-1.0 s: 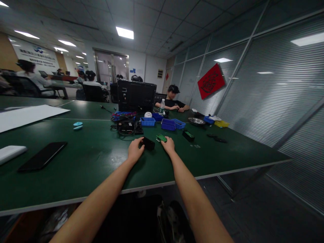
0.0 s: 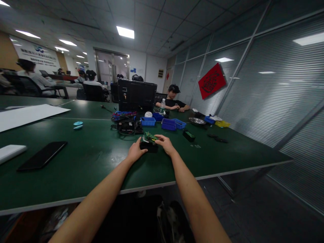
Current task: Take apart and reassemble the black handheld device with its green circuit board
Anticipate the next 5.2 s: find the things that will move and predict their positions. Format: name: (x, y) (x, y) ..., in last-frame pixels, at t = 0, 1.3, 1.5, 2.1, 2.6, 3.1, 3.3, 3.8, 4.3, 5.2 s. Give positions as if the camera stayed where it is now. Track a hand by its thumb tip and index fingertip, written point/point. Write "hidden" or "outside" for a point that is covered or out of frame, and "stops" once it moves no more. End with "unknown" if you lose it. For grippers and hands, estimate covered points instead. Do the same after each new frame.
black handheld device casing: (148, 146) (158, 140) (164, 140) (159, 140) (159, 139) (158, 139) (146, 142) (140, 141) (122, 139) (74, 139)
green circuit board with display: (150, 138) (158, 138) (164, 137) (160, 138) hidden hidden hidden hidden hidden hidden
left hand: (146, 150)/(141, 137) (142, 147)/(138, 136) (143, 146)/(139, 137) (142, 146)/(140, 138) (142, 147)/(140, 138) (143, 146)/(140, 138) (145, 144)/(139, 137) (141, 147)/(136, 138) (124, 144)/(119, 137) (79, 142)/(70, 142)
right hand: (156, 141)/(155, 136) (158, 142)/(162, 138) (167, 137)/(169, 139) (160, 142)/(163, 138) (160, 143)/(161, 135) (160, 139)/(162, 136) (151, 142)/(150, 140) (151, 141)/(150, 144) stops

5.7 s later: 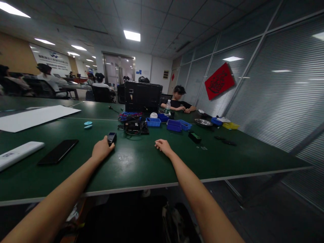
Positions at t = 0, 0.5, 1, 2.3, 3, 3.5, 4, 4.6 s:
black handheld device casing: (111, 139) (135, 141) (149, 142) (173, 131) (152, 146) stops
left hand: (114, 143)/(107, 138) (139, 145)/(132, 138) (152, 151)/(145, 137) (142, 144)/(141, 138) (148, 150)/(148, 139) stops
right hand: (156, 143)/(155, 143) (157, 141)/(155, 143) (152, 139)/(154, 137) (171, 133)/(178, 129) (157, 143)/(154, 147) (165, 140)/(172, 136) (171, 139)/(175, 138) (171, 139)/(173, 139)

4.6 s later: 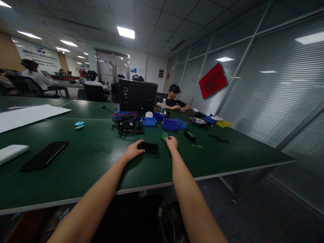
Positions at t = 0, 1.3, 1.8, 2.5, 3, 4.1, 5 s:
black handheld device casing: (148, 147) (147, 145) (147, 146) (147, 146) (148, 145) (167, 138) (160, 138)
green circuit board with display: (165, 137) (150, 137) (148, 141) (148, 143) (148, 143) (166, 137) hidden
right hand: (167, 138)/(169, 138) (156, 140)/(154, 136) (153, 143)/(152, 138) (152, 145)/(151, 140) (151, 149)/(150, 142) (168, 139)/(170, 136) (159, 142)/(162, 136)

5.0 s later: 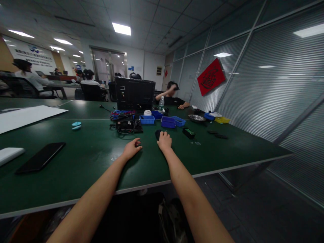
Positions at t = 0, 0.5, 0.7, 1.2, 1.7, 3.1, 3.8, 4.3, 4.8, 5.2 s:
black handheld device casing: (159, 136) (157, 136) (156, 136) (138, 140) (134, 139) (94, 139) (136, 139) (144, 139) (166, 135) (168, 132)
left hand: (141, 147)/(140, 139) (141, 147)/(140, 139) (141, 147)/(140, 139) (142, 145)/(136, 134) (136, 144)/(131, 136) (97, 143)/(90, 139) (139, 144)/(133, 138) (142, 149)/(139, 137) stops
right hand: (158, 140)/(161, 134) (156, 136)/(161, 133) (155, 137)/(159, 133) (144, 140)/(140, 141) (151, 137)/(149, 138) (150, 139)/(149, 138) (150, 139)/(148, 139) (143, 143)/(148, 135) (164, 137)/(169, 135) (168, 134)/(173, 132)

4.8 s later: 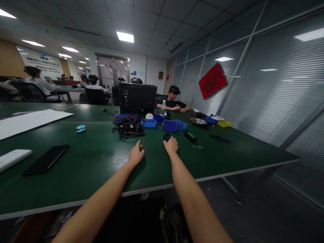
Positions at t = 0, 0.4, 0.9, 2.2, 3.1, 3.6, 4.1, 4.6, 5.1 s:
black handheld device casing: (167, 138) (170, 136) (155, 142) (151, 149) stops
green circuit board with display: hidden hidden (168, 137) (167, 139) (160, 140) (157, 141) (158, 138) (150, 141) (150, 142)
left hand: (142, 150)/(140, 141) (142, 151)/(141, 142) (145, 150)/(141, 137) (147, 155)/(147, 145) (147, 155)/(146, 145) (147, 155)/(147, 145) (146, 154)/(144, 141) (144, 152)/(141, 139) (144, 152)/(141, 139)
right hand: (165, 141)/(170, 139) (169, 137)/(175, 135) (158, 138)/(157, 142) (168, 139)/(171, 142) (161, 141)/(164, 140) (158, 142)/(161, 138) (160, 140)/(162, 137) (155, 143)/(154, 139) (154, 144)/(153, 140)

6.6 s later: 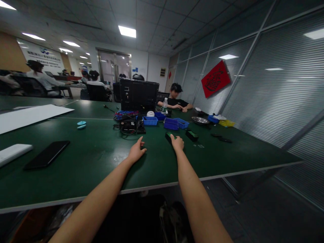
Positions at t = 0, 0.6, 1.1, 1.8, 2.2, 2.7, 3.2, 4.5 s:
black handheld device casing: (170, 138) (164, 139) (161, 138) (158, 138) (150, 141) (144, 141) (135, 141) (91, 138)
left hand: (145, 149)/(142, 137) (146, 150)/(143, 138) (146, 150)/(144, 138) (146, 150)/(144, 138) (149, 148)/(143, 138) (147, 147)/(140, 135) (136, 147)/(134, 139) (95, 140)/(89, 139)
right hand: (172, 136)/(176, 137) (165, 142)/(168, 136) (163, 142)/(165, 137) (156, 142)/(162, 136) (149, 141)/(152, 139) (149, 138)/(146, 140) (154, 135)/(151, 138) (152, 137)/(150, 140)

